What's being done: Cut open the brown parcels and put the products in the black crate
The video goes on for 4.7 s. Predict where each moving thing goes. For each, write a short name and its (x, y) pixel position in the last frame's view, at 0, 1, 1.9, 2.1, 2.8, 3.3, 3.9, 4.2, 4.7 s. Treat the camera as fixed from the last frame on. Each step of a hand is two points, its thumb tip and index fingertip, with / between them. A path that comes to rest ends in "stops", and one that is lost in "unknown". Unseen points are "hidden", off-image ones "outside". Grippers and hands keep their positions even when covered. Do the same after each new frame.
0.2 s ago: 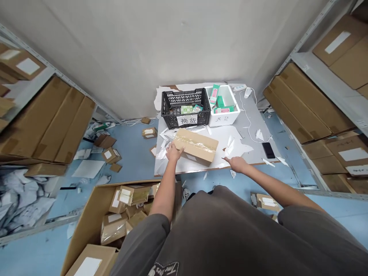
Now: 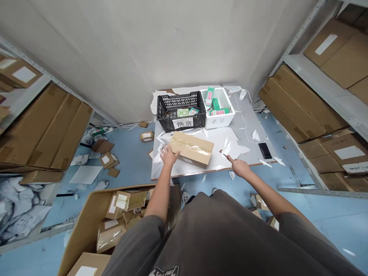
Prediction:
red and black utility knife: (228, 158) (219, 153) (214, 143) (215, 143) (216, 152) (219, 153) (218, 161) (226, 158) (223, 154)
left hand: (179, 150)/(171, 144) (199, 161)/(203, 149) (207, 164)/(207, 151) (209, 165)/(208, 151) (208, 166)/(208, 147) (208, 166)/(207, 148) (208, 165)/(208, 149) (204, 151)/(207, 143) (204, 151)/(207, 142)
right hand: (234, 166)/(227, 156) (221, 155)/(219, 154) (210, 149)/(213, 145) (210, 149)/(214, 145) (217, 152)/(221, 153) (219, 152)/(222, 154) (217, 159)/(221, 165) (228, 156)/(227, 163) (223, 155)/(223, 155)

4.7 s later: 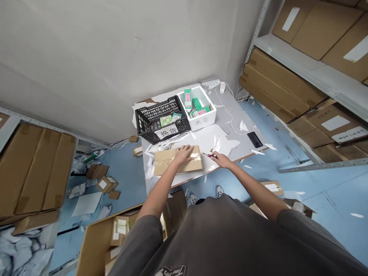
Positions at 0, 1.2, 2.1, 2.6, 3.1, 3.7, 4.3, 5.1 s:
red and black utility knife: (211, 156) (209, 154) (207, 151) (205, 158) (187, 137) (194, 152) (199, 146) (198, 157)
left hand: (192, 157)/(194, 147) (195, 158)/(192, 151) (195, 157)/(193, 152) (181, 161)/(177, 151) (177, 168)/(169, 164) (181, 175)/(187, 167) (185, 172)/(185, 158) (184, 172)/(185, 157)
right hand: (211, 157)/(211, 157) (206, 155)/(208, 153) (205, 152)/(207, 151) (199, 162)/(205, 160) (182, 140)/(186, 139) (189, 159)/(196, 154) (196, 147)/(199, 149) (196, 160)/(201, 159)

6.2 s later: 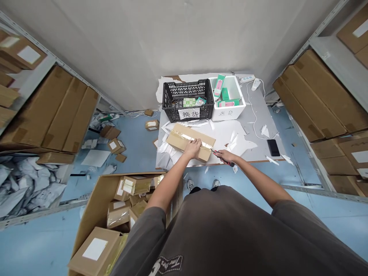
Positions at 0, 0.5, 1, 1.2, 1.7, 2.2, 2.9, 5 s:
red and black utility knife: (220, 156) (227, 156) (217, 146) (217, 146) (219, 144) (220, 137) (218, 139) (218, 144)
left hand: (198, 157)/(202, 143) (207, 154)/(205, 139) (204, 142)/(205, 136) (203, 143)/(205, 138) (203, 140)/(205, 136) (203, 135)/(202, 128) (203, 141)/(201, 133) (189, 152)/(186, 135)
right hand: (213, 153)/(219, 157) (222, 151)/(226, 155) (210, 148)/(215, 146) (211, 148)/(216, 147) (211, 145)/(216, 145) (212, 137)/(218, 138) (212, 138)/(218, 139) (211, 143)/(217, 145)

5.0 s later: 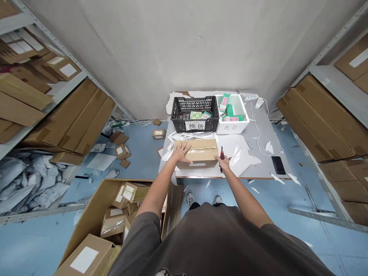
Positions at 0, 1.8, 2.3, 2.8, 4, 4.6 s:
red and black utility knife: (222, 156) (222, 154) (225, 157) (204, 158) (184, 135) hidden
right hand: (215, 155)/(220, 157) (215, 155)/(218, 157) (217, 157)/(220, 158) (198, 155)/(200, 158) (184, 138)/(186, 136) unknown

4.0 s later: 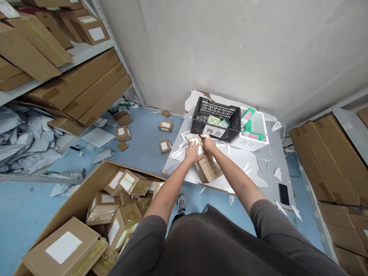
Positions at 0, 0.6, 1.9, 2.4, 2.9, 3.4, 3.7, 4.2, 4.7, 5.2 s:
red and black utility knife: (202, 139) hidden (204, 144) (210, 154) (216, 165) (219, 170) (225, 170) (213, 161) (222, 174) (233, 200)

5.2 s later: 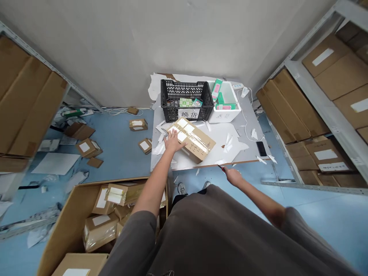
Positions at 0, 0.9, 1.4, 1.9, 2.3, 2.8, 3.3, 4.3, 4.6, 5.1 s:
red and black utility knife: (224, 169) (215, 153) (216, 148) (215, 149) (214, 153) (215, 161) (215, 162) (215, 161) (213, 162) (217, 159)
left hand: (188, 142)/(177, 128) (200, 157)/(205, 145) (199, 157)/(205, 142) (198, 158)/(204, 138) (199, 158)/(204, 138) (200, 158)/(205, 138) (200, 157)/(205, 138) (200, 157)/(205, 138) stops
right hand: (227, 170)/(224, 168) (217, 153)/(214, 155) (217, 149)/(216, 150) (217, 150)/(215, 151) (215, 152)/(213, 153) (215, 158)/(213, 160) (214, 156)/(213, 159) (215, 154)/(211, 156) (213, 156)/(210, 159) (217, 154)/(216, 158)

